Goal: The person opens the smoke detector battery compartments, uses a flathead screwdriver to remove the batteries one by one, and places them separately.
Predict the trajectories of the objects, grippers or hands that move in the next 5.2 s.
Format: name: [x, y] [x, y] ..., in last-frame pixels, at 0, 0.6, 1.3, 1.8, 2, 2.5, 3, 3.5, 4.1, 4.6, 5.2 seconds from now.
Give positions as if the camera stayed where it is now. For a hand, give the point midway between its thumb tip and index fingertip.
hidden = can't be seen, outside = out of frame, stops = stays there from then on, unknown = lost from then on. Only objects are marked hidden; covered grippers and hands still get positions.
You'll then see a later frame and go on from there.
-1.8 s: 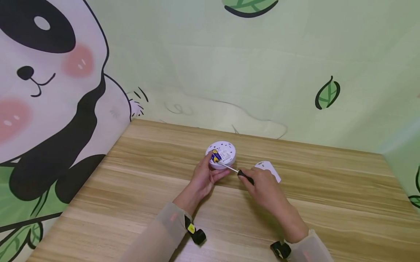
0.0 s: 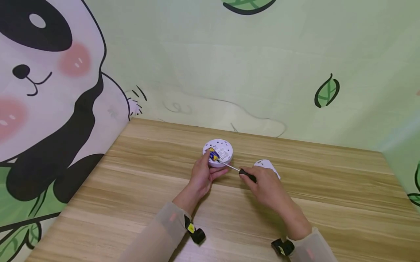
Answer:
round white smoke detector: [218, 152] [219, 152] [220, 153] [224, 155] [224, 156] [226, 156] [228, 158] [229, 159] [230, 160] stops
black and yellow flathead screwdriver: [241, 171] [252, 166] [266, 159] [277, 159] [280, 159] [285, 165] [287, 171] [287, 174] [287, 175] [292, 180] [292, 180]
blue and yellow battery: [213, 156] [215, 156] [216, 156] [218, 158] [219, 158] [221, 159] [223, 160] [223, 161] [224, 163] stops
blue and yellow battery: [216, 154] [218, 154] [220, 155] [222, 157] [222, 157] [224, 158] [226, 159] [227, 159] [228, 161] stops
left hand: [210, 149] [210, 149] [212, 149] [215, 150] [216, 150] [217, 151] [219, 152] [220, 153] [222, 154] stops
right hand: [235, 169] [245, 165] [260, 159] [270, 158] [272, 159] [278, 164] [281, 170] [281, 173] [280, 173] [279, 168] [263, 164]

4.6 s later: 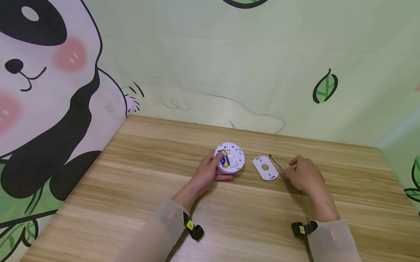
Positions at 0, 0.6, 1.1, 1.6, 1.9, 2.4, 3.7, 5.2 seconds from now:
round white smoke detector: [230, 157] [230, 158] [232, 159] [234, 161] [237, 162] [239, 165] stops
blue and yellow battery: [224, 159] [224, 160] [225, 161] [228, 163] [230, 165] [234, 168] [239, 167] [272, 155]
blue and yellow battery: [227, 159] [228, 159] [229, 159] [231, 161] [234, 164] [237, 166] [234, 167] [234, 165]
left hand: [221, 151] [222, 151] [221, 151] [224, 152] [226, 154] [229, 157] [227, 154] [230, 159]
right hand: [277, 165] [261, 161] [246, 164] [235, 168] [232, 171] [230, 173] [237, 169] [268, 158]

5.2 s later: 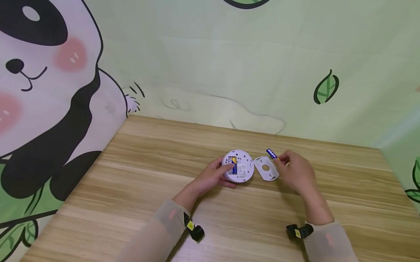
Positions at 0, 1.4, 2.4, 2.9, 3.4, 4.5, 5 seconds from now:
blue and yellow battery: [273, 155] [289, 162] [292, 168] stops
right hand: [269, 158] [285, 163] [287, 169] [287, 169] [287, 167] [288, 161] [286, 166]

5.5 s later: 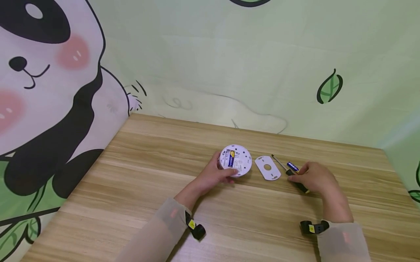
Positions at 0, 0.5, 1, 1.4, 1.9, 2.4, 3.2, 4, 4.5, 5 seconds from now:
black and yellow flathead screwdriver: [290, 173] [289, 173] [290, 171] [290, 166] [291, 158] [290, 155] [288, 154] [278, 158] [272, 161] [268, 162]
right hand: [286, 174] [285, 176] [285, 174] [284, 171] [283, 163] [282, 156] [279, 153] [272, 158] [267, 160] [265, 162]

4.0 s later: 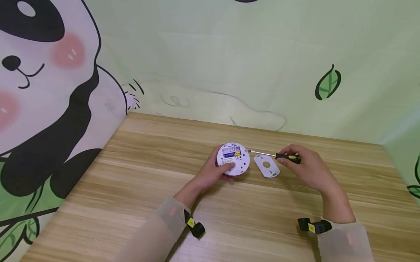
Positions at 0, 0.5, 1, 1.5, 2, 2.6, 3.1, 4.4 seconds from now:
black and yellow flathead screwdriver: [276, 156] [270, 158] [267, 160] [264, 161] [267, 160] [265, 161] stops
left hand: [228, 153] [230, 155] [231, 156] [231, 156] [228, 152] [224, 149] [224, 149] [222, 147]
right hand: [271, 155] [265, 157] [263, 160] [261, 160] [262, 160] [259, 160] stops

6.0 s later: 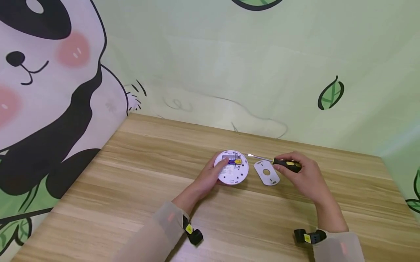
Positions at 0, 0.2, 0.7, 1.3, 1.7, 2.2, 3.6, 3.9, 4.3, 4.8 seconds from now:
black and yellow flathead screwdriver: [274, 161] [274, 161] [281, 159] [285, 162] [287, 166] [288, 171] [286, 180] [287, 182] hidden hidden
blue and yellow battery: [234, 162] [234, 161] [235, 162] [235, 162] [236, 162] [236, 163] [236, 164] [237, 165] [238, 167] [241, 170]
right hand: [267, 161] [268, 161] [273, 160] [278, 163] [279, 166] [280, 172] [279, 178] [275, 172] [265, 166] [249, 168]

